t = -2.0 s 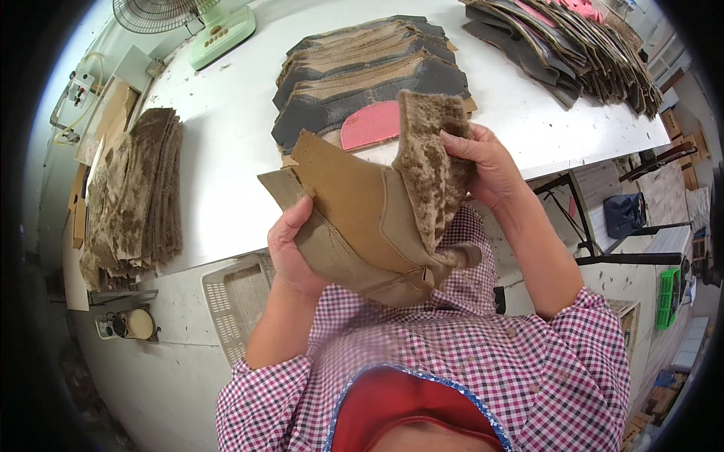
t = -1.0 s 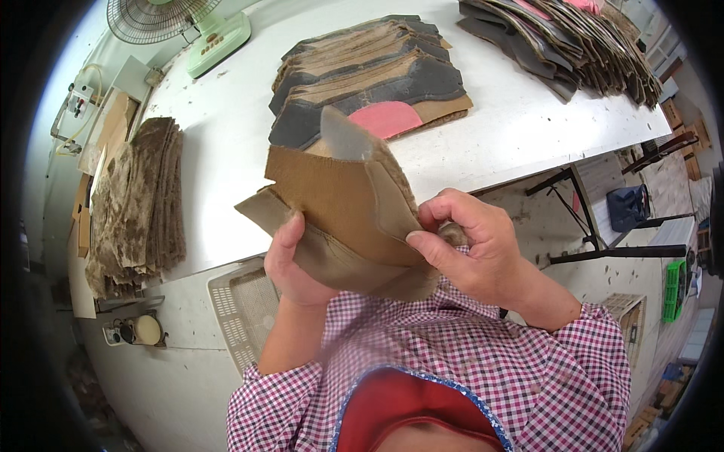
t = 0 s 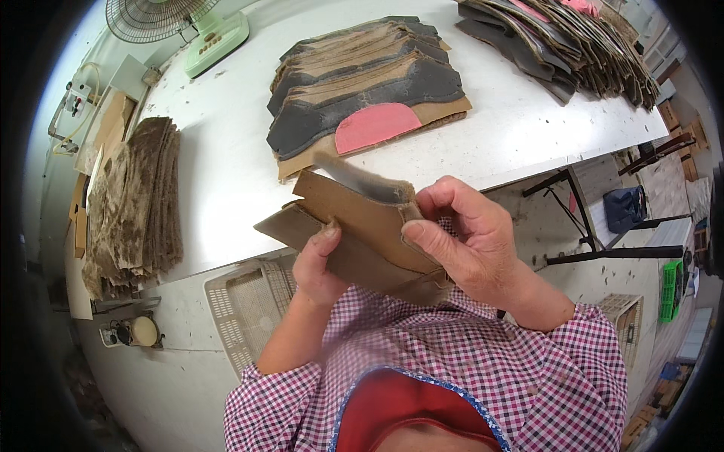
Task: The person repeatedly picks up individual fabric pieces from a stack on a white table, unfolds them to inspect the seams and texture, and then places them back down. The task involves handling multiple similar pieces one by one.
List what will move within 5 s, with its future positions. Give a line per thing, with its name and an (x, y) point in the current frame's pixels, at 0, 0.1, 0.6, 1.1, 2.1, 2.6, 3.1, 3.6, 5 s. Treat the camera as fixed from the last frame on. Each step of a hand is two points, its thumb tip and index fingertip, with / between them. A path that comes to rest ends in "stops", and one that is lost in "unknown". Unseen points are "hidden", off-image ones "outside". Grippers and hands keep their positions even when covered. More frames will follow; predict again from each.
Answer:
fur-lined tan boot upper: (364, 235) (364, 233) (387, 196) (413, 183) (345, 192) (345, 199) (326, 188) (338, 183) (353, 166)
left hand: (324, 234)/(358, 198) (330, 233)/(359, 196) (317, 219)/(361, 180) (370, 223)/(380, 197) (359, 280)/(362, 226) (360, 268)/(362, 214) (353, 259)/(354, 211) (373, 252)/(369, 210) (425, 262)/(410, 232)
right hand: (412, 230)/(419, 216) (415, 231)/(420, 216) (451, 135)/(444, 145) (482, 101)/(474, 110) (429, 185)/(401, 190) (412, 165)/(409, 170) (427, 233)/(434, 208) (433, 254)/(438, 238) (429, 214)/(429, 205)

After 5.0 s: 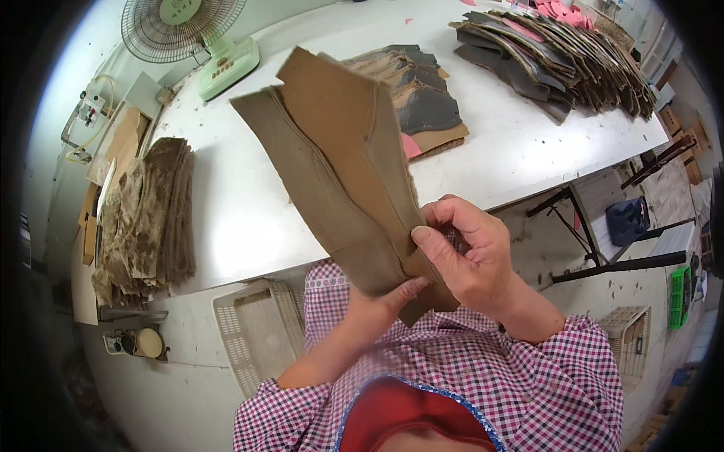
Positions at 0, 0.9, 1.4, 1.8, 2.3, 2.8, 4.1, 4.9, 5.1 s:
fur-lined tan boot upper: (356, 192) (406, 133) (409, 204) (413, 205) (412, 206) (412, 213) (433, 214) (435, 212) (422, 215)
left hand: (422, 280)/(410, 252) (344, 246)/(337, 217) (401, 249)/(400, 226) (363, 258)/(369, 241) (360, 263)/(366, 245) (311, 268)/(319, 248) (399, 241)/(403, 204) (407, 248)/(408, 201) (455, 241)/(454, 194)
right hand: (422, 235)/(423, 227) (493, 99)/(473, 86) (438, 205)/(421, 170) (410, 231)/(371, 202) (402, 234)/(362, 213) (370, 249)/(346, 223) (494, 192)/(502, 180) (499, 176)/(502, 177) (498, 172)/(497, 168)

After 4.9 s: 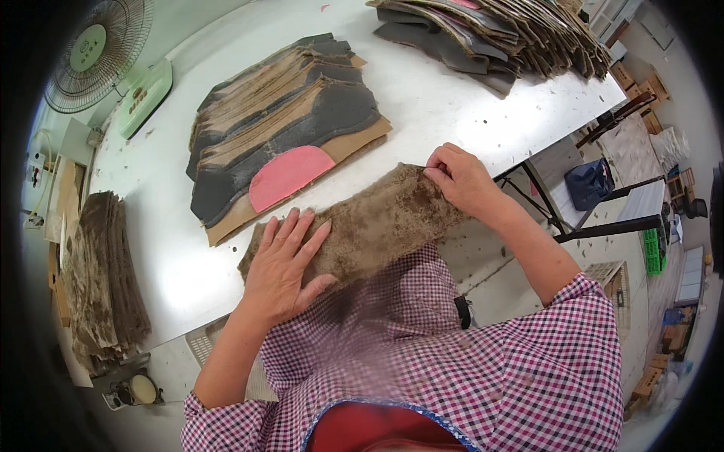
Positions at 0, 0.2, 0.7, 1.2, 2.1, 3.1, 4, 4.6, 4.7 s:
fur-lined tan boot upper: (356, 232) (345, 235) (339, 238) (138, 239) (148, 264) stops
fur-lined tan boot upper: (285, 153) (285, 153) (285, 153) (285, 153) (306, 167) (281, 207) (308, 237) (272, 235) (272, 235)
left hand: (334, 277)/(325, 224) (386, 260)/(376, 206) (343, 241)/(322, 205) (136, 238)/(141, 248) (303, 224)/(297, 215) (266, 232)/(288, 204) (260, 284)/(285, 240) (273, 305)/(288, 257) (276, 306)/(290, 257)
right hand: (431, 171)/(435, 171) (429, 168)/(428, 163) (414, 189)/(413, 147) (444, 151)/(434, 140) (287, 165)/(298, 178) (304, 275)/(308, 204) (327, 209)/(325, 210) (329, 260)/(330, 244) (331, 261)/(331, 246)

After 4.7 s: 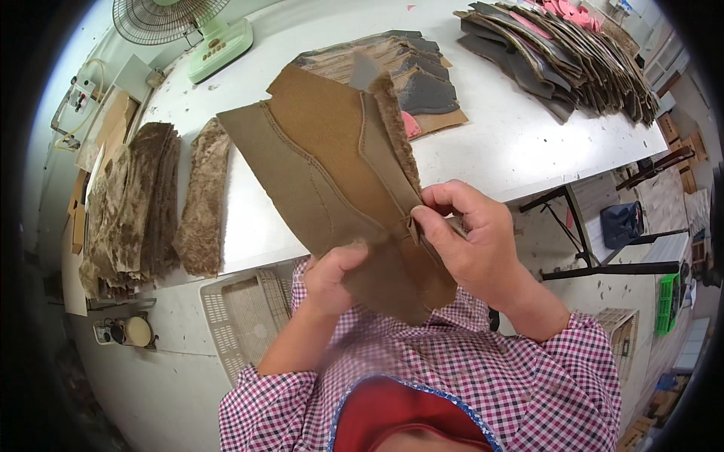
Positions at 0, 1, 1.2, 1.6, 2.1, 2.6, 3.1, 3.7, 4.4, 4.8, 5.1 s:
fur-lined tan boot upper: (351, 192) (363, 217) (363, 231) (365, 238) (341, 226) (349, 233) (356, 246) (378, 230) (374, 197) (366, 218) (344, 206)
left hand: (351, 251)/(374, 211) (299, 201)/(340, 175) (293, 218)/(329, 189) (307, 234)/(338, 199) (291, 240)/(323, 194) (320, 247)/(345, 207) (337, 253)/(360, 217) (345, 263)/(368, 217) (384, 281)/(390, 240) (362, 299)/(367, 237) (358, 281)/(358, 229)
right hand: (422, 215)/(425, 203) (419, 135)/(385, 136) (420, 147)/(393, 144) (384, 176)/(381, 175) (401, 250)/(408, 228) (404, 243)/(411, 230) (405, 246)/(410, 236) (430, 189)/(435, 202) (416, 200)/(395, 208) (437, 165)/(431, 174) (423, 170)/(416, 173)

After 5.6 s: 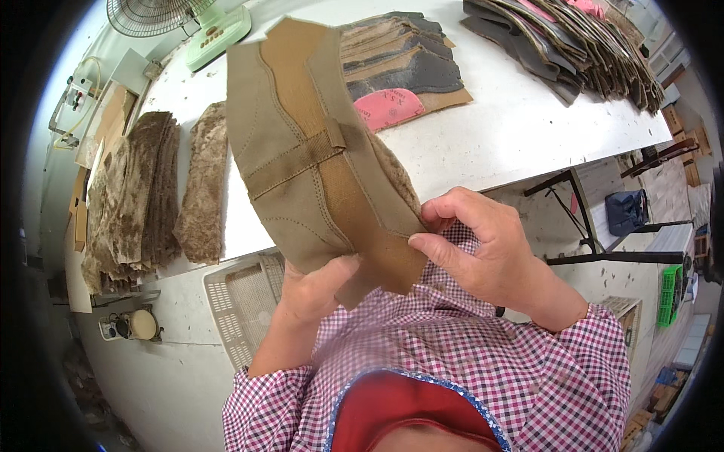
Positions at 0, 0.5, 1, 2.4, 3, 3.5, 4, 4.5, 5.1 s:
fur-lined tan boot upper: (328, 169) (330, 162) (345, 150) (415, 146) (419, 160) (389, 166) (393, 178) (384, 181) (389, 186)
left hand: (352, 256)/(356, 212) (374, 233)/(362, 203) (390, 242)/(378, 210) (420, 276)/(414, 237) (407, 229)/(396, 192) (349, 219)/(346, 185) (405, 220)/(405, 210) (304, 161)/(316, 167) (305, 175)/(297, 176)
right hand: (423, 242)/(431, 220) (425, 232)/(428, 216) (421, 232)/(425, 217) (513, 69)/(498, 73) (510, 94)/(497, 99) (491, 84)/(472, 85) (446, 141)/(450, 141) (408, 186)/(394, 163) (393, 206)/(387, 170)

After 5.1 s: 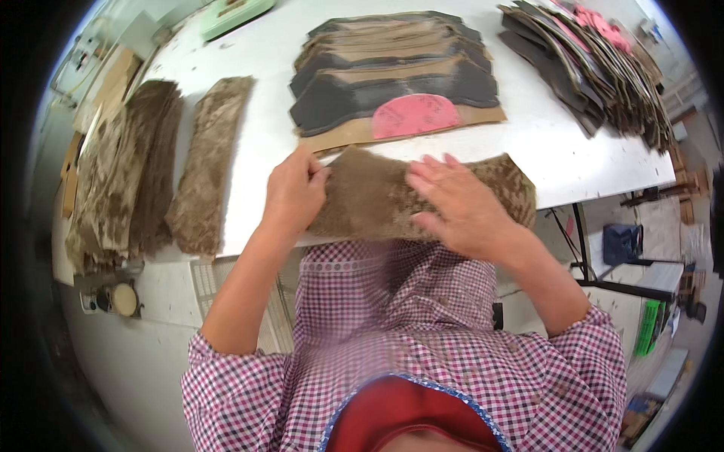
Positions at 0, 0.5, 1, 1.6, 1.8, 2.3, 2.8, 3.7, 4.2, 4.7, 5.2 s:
fur-lined tan boot upper: (413, 198) (458, 186) (419, 200) (199, 154) (197, 163) stops
fur-lined tan boot upper: (398, 102) (398, 102) (398, 102) (398, 102) (393, 104) (387, 129) (421, 157) (403, 172) (392, 206) (373, 181) (387, 185)
left hand: (319, 173)/(310, 173) (400, 172)/(414, 140) (426, 169)/(410, 161) (205, 126)/(192, 112) (316, 89)/(302, 81) (407, 89)/(409, 83) (446, 111)/(463, 90) (357, 225)/(389, 186) (381, 235)/(406, 199) (388, 266)/(416, 207) (407, 272)/(427, 224)
right hand: (416, 220)/(412, 180) (399, 230)/(399, 173) (502, 162)/(505, 129) (501, 142)/(491, 132) (422, 99)/(416, 103) (416, 104)/(414, 113) (516, 184)/(478, 165) (495, 163)/(489, 168) (488, 171)/(490, 161) (471, 232)/(474, 214) (490, 243)/(493, 236)

